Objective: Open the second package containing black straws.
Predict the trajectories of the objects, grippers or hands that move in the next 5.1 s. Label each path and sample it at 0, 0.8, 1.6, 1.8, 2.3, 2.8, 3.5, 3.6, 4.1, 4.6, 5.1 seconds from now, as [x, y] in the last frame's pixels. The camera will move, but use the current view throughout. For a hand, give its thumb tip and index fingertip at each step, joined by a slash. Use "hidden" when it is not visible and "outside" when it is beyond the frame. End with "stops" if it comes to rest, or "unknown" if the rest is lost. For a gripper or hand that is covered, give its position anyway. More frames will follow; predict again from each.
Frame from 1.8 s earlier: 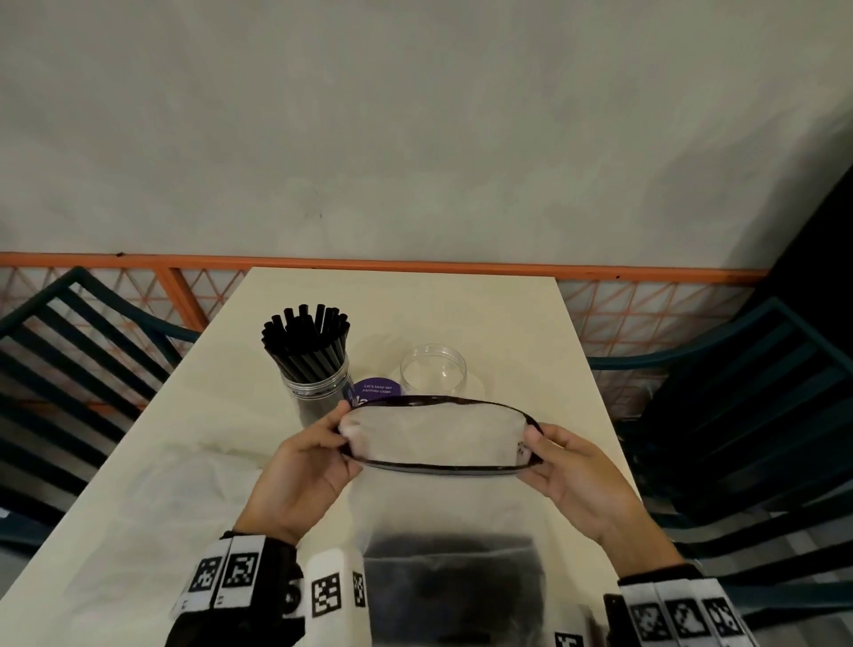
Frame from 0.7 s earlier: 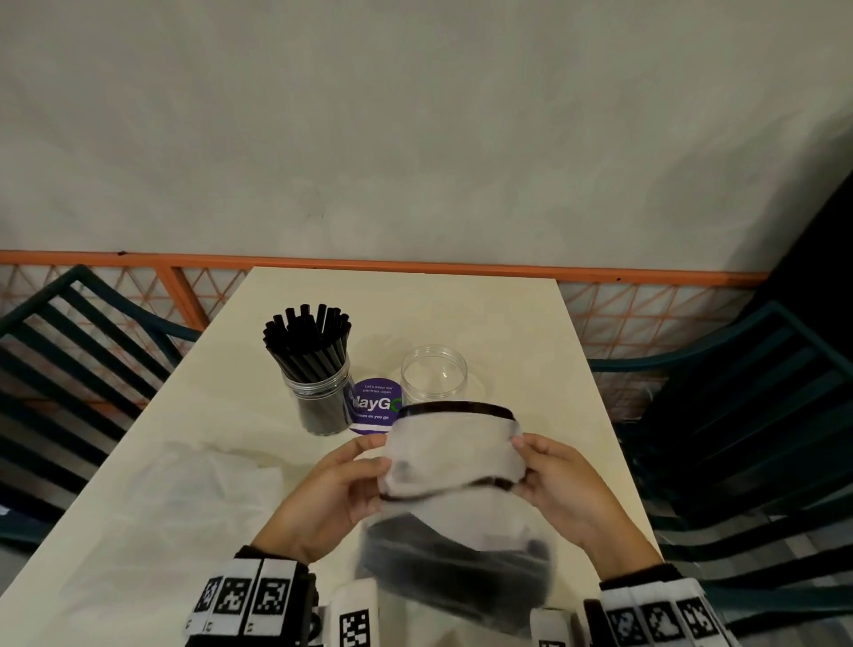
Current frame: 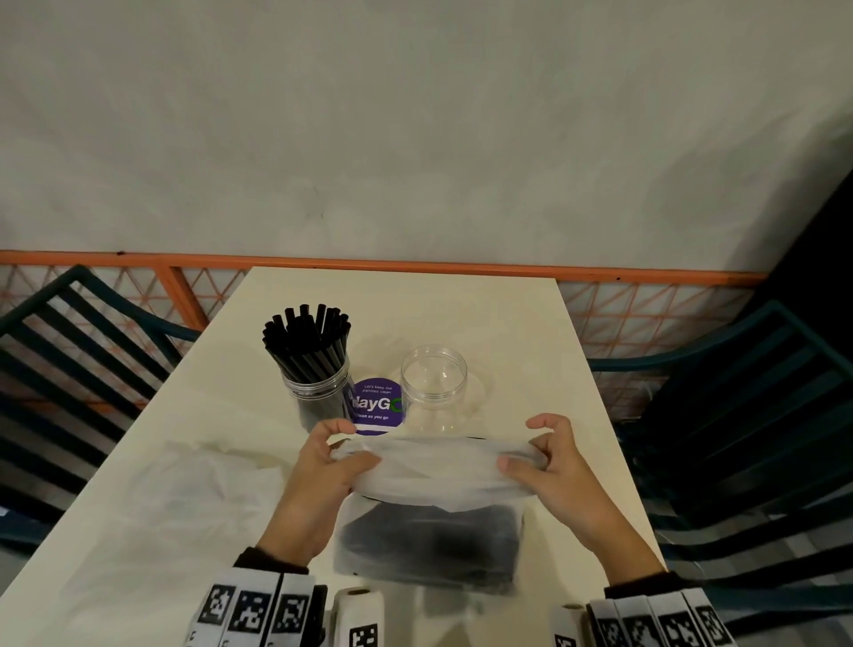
translucent plastic zip bag: [433, 504] [446, 488] [442, 459] [440, 456] [440, 494] [439, 479] [436, 509] [439, 507] [438, 502] [441, 497] [441, 514]
bundle of thin black straws: [429, 544] [445, 531] [444, 495] [442, 507] [435, 531] [435, 517] [436, 544] [436, 548] [433, 530] [438, 520] [439, 527]
left hand: [379, 455]/[359, 428] [390, 454]/[378, 455] [360, 424]/[351, 432] [357, 421]/[352, 418] [359, 460]/[369, 452] [364, 474]/[366, 450] [372, 490]/[377, 492] [363, 489]/[375, 490] [388, 501]/[382, 475] [373, 475]/[375, 489] [354, 498]/[355, 503]
right hand: [499, 456]/[522, 422] [523, 426]/[510, 424] [517, 461]/[515, 453] [521, 448]/[506, 438] [535, 480]/[510, 471] [507, 453]/[523, 447] [507, 476]/[488, 475] [521, 476]/[497, 473] [514, 483]/[518, 456] [515, 470]/[507, 478] [527, 482]/[511, 489]

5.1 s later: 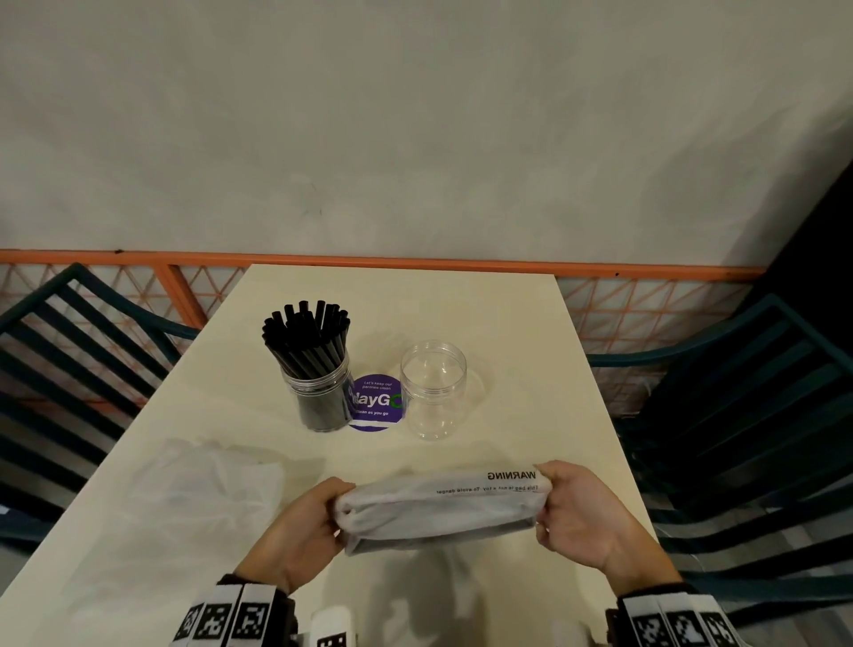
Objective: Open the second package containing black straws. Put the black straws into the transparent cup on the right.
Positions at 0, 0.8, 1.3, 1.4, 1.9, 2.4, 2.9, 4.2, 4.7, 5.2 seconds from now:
translucent plastic zip bag: [441, 507] [438, 499] [427, 498] [430, 502] [432, 492] [440, 491] [478, 482] [452, 489] [446, 486] [441, 485]
bundle of thin black straws: [440, 520] [438, 499] [427, 499] [430, 503] [433, 496] [436, 495] [430, 483] [446, 492] [463, 479] [472, 475]
left hand: [355, 492]/[356, 497] [365, 483]/[352, 457] [339, 476]/[339, 460] [346, 478]/[354, 471] [371, 477]/[393, 470] [362, 494]/[397, 464] [417, 471]/[454, 449] [389, 453]/[385, 460] [393, 452]/[402, 446] [394, 456]/[386, 456]
right hand: [527, 475]/[511, 482] [505, 485]/[509, 466] [520, 504]/[486, 520] [518, 507]/[469, 506] [482, 508]/[470, 447] [508, 483]/[487, 480] [411, 480]/[396, 459] [455, 468]/[458, 453] [459, 478]/[458, 454] [460, 473]/[459, 447]

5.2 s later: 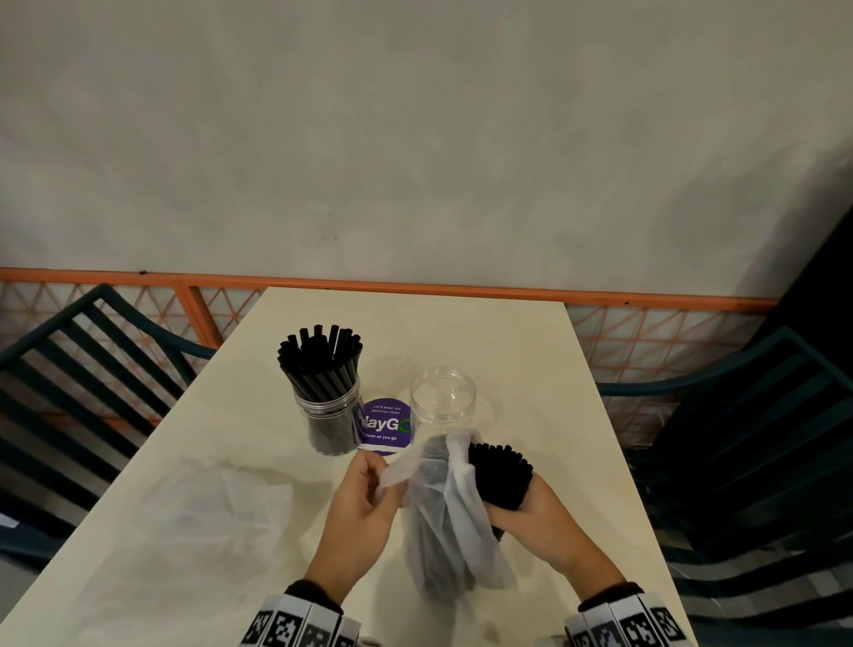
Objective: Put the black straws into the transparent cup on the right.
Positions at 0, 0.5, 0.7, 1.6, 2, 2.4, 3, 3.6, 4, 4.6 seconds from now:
translucent plastic zip bag: [449, 514] [444, 519] [434, 520] [428, 530] [424, 542] [428, 539] [429, 542] [424, 545] [426, 540] [429, 524]
bundle of thin black straws: [480, 504] [477, 505] [467, 504] [456, 506] [457, 511] [459, 511] [457, 510] [452, 506] [445, 498] [431, 467]
left hand: [402, 482]/[395, 482] [416, 488]/[415, 483] [405, 484]/[411, 480] [400, 481]/[414, 481] [410, 492]/[411, 498] [417, 495]/[412, 474] [403, 492]/[417, 474] [380, 514]/[405, 486] [412, 520]/[390, 491] [414, 491]/[393, 477]
right hand: [468, 502]/[467, 475] [469, 504]/[489, 458] [443, 574]/[458, 467] [438, 574]/[447, 476] [439, 572]/[433, 504] [441, 564]/[446, 485] [443, 558]/[448, 480] [443, 555]/[448, 480] [440, 540]/[444, 484] [461, 502]/[464, 487]

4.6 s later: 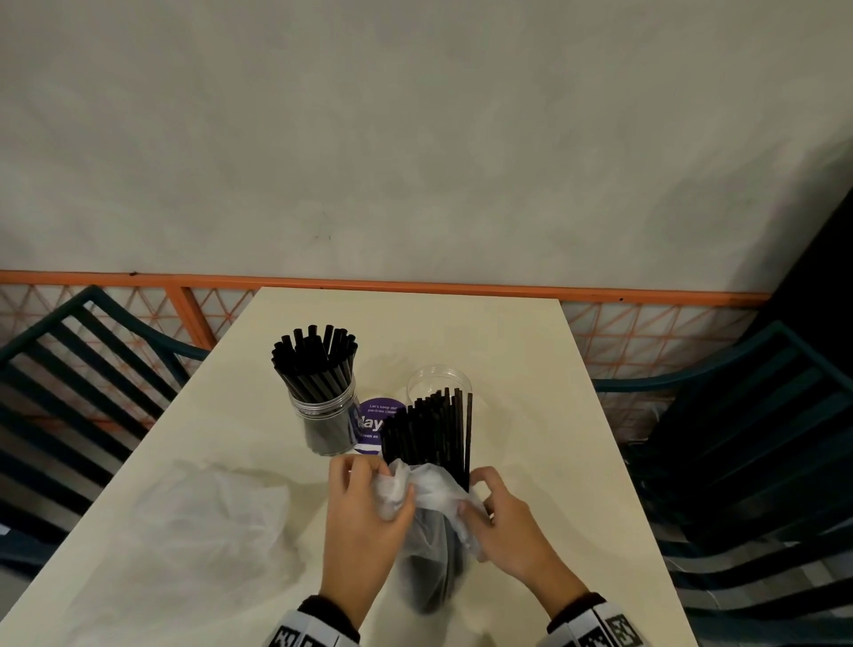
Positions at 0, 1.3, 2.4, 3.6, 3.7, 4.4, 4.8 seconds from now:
translucent plastic zip bag: [426, 524] [446, 503] [455, 525] [569, 345] [559, 330] [506, 315] [467, 312]
bundle of thin black straws: [428, 467] [431, 441] [458, 493] [505, 362] [499, 352] [460, 365] [449, 367]
left hand: [411, 491]/[390, 478] [441, 508]/[447, 494] [477, 438]/[477, 421] [487, 369]/[459, 317] [495, 392]/[449, 319] [464, 387]/[424, 360] [462, 400]/[414, 350]
right hand: [459, 501]/[462, 486] [445, 531]/[458, 484] [455, 534]/[450, 495] [535, 378]/[536, 345] [523, 364]/[521, 331] [474, 365]/[457, 341] [453, 368]/[435, 361]

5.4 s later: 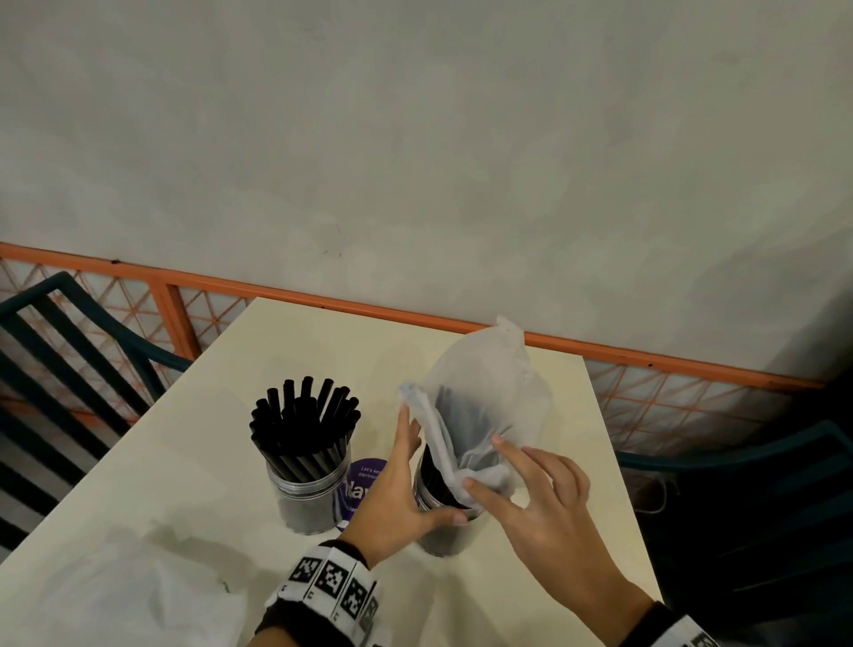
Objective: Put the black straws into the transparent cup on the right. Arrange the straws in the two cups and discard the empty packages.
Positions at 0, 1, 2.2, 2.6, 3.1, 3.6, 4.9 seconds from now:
translucent plastic zip bag: [480, 407] [442, 495] outside outside outside [129, 641] [154, 578]
left hand: [474, 514]/[406, 399] [386, 573]/[356, 558] outside [24, 638]/outside outside outside/[73, 637] [494, 515]/[427, 400]
right hand: [508, 489]/[465, 480] outside/[573, 571] outside outside outside outside [465, 534]/[525, 441]

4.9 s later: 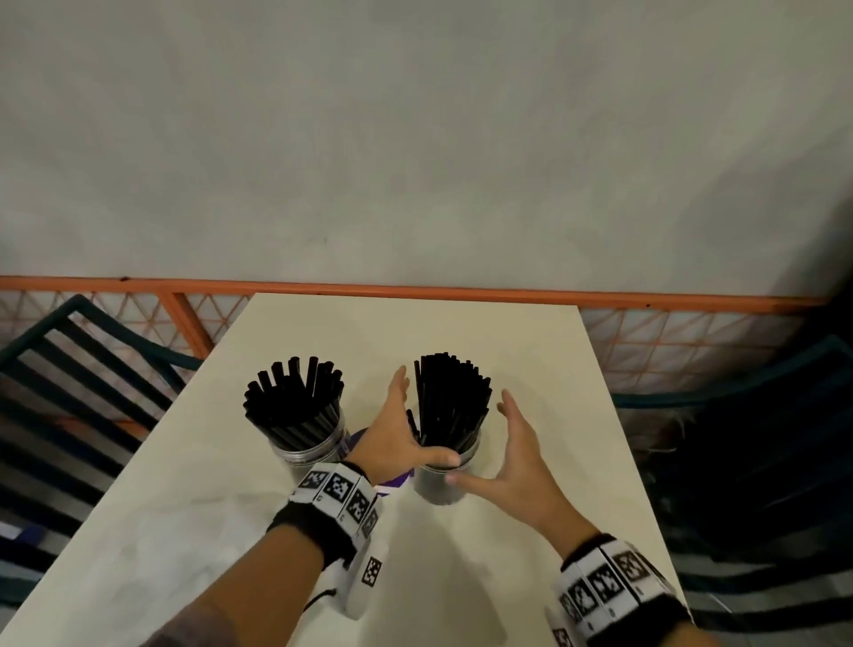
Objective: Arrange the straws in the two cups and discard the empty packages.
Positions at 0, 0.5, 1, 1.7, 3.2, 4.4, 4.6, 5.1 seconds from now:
left hand: [466, 457]/[406, 365] [486, 428]/[450, 367] [473, 435]/[446, 383] [444, 460]/[405, 369] [339, 446]/[301, 368] [309, 446]/[285, 358] [315, 432]/[293, 361] [307, 441]/[283, 365]
right hand: [445, 478]/[501, 390] [425, 412]/[447, 371] [417, 427]/[425, 389] [425, 459]/[492, 369] [405, 539]/[429, 513] [253, 439]/[290, 362] [270, 433]/[286, 370] [269, 442]/[313, 366]

